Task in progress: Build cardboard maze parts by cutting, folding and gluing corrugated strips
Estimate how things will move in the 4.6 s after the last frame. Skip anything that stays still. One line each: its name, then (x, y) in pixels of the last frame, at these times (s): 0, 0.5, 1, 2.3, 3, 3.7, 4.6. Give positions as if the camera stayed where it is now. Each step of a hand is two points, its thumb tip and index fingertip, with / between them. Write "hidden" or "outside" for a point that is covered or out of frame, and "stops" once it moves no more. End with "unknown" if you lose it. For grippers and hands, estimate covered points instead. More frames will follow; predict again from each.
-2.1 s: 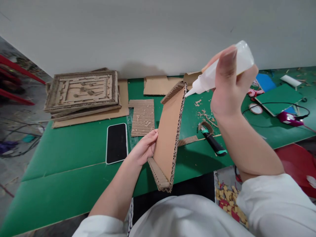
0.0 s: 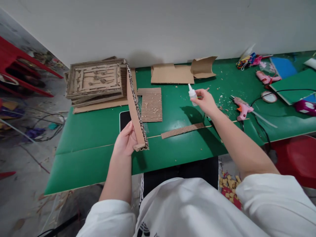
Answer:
white glue bottle: (193, 96) (194, 102) stops
cardboard tray base with corrugated rims: (135, 109) (138, 114) (139, 121) (170, 132) (174, 135) stops
long corrugated cardboard strip: (183, 130) (183, 130) (183, 130) (207, 134) (200, 129) (197, 130) (196, 131)
left hand: (135, 124)/(136, 119) (136, 127)/(137, 124) (137, 131)/(138, 129) (160, 138)/(156, 136) (162, 140)/(156, 138) stops
right hand: (190, 99)/(194, 93) (191, 105)/(195, 99) (199, 109)/(196, 104) (207, 132)/(199, 135) (202, 135)/(199, 124) (199, 136)/(196, 125) (196, 137)/(194, 124)

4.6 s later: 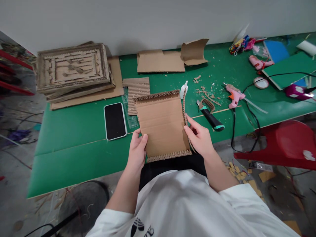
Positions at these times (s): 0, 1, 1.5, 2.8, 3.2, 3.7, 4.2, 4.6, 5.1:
cardboard tray base with corrugated rims: (162, 126) (165, 127) (164, 127) (166, 128) (167, 128) (168, 129) (167, 129) (170, 133) (172, 135)
long corrugated cardboard strip: (186, 121) (190, 121) (189, 121) (191, 121) (192, 121) (193, 122) (187, 116) (178, 117) (177, 118)
left hand: (148, 134)/(144, 131) (149, 134)/(148, 129) (149, 134)/(148, 129) (150, 134)/(148, 129) (151, 134)/(150, 130) (151, 135)/(150, 130) (159, 138)/(152, 135) (171, 145)/(162, 142) (179, 161)/(177, 172)
right hand: (185, 127)/(183, 114) (190, 120)/(187, 114) (189, 122)/(187, 113) (191, 121)/(189, 115) (194, 120)/(190, 115) (192, 119)/(192, 116) (184, 114)/(182, 110) (176, 116)/(171, 114) (175, 116)/(171, 116)

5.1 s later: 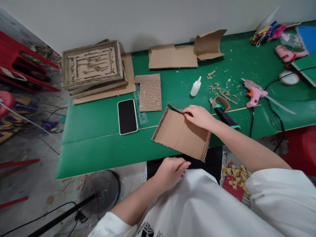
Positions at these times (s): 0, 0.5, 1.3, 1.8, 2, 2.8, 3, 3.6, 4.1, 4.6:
left hand: (189, 160)/(187, 171) (193, 159)/(192, 138) (195, 153)/(192, 133) unknown
right hand: (186, 114)/(181, 114) (180, 114)/(179, 110) (177, 107)/(174, 109) (171, 106)/(167, 108) (171, 106)/(168, 108) (198, 115)/(194, 114) (200, 115)/(195, 115) (200, 117)/(196, 116) (200, 117)/(196, 117) (203, 116)/(198, 115)

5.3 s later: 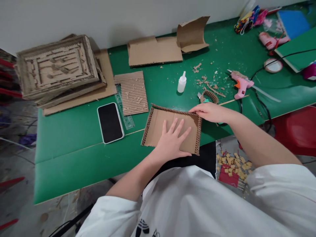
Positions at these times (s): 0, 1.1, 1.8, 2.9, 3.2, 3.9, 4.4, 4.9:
right hand: (197, 112)/(188, 114) (192, 116)/(187, 114) (187, 122)/(186, 114) (185, 124)/(186, 114) (185, 123)/(186, 114) (184, 122)/(180, 112) (185, 123)/(184, 113) (185, 123)/(188, 114)

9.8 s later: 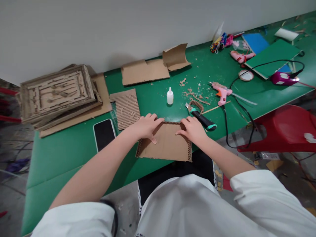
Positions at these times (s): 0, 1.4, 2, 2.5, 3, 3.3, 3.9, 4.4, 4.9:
right hand: (175, 134)/(182, 124) (175, 134)/(182, 125) (175, 134)/(180, 124) (175, 134)/(181, 124) (175, 134)/(180, 123) (174, 132)/(180, 123) (174, 133)/(180, 124) (175, 133)/(180, 124) (182, 124)/(180, 123)

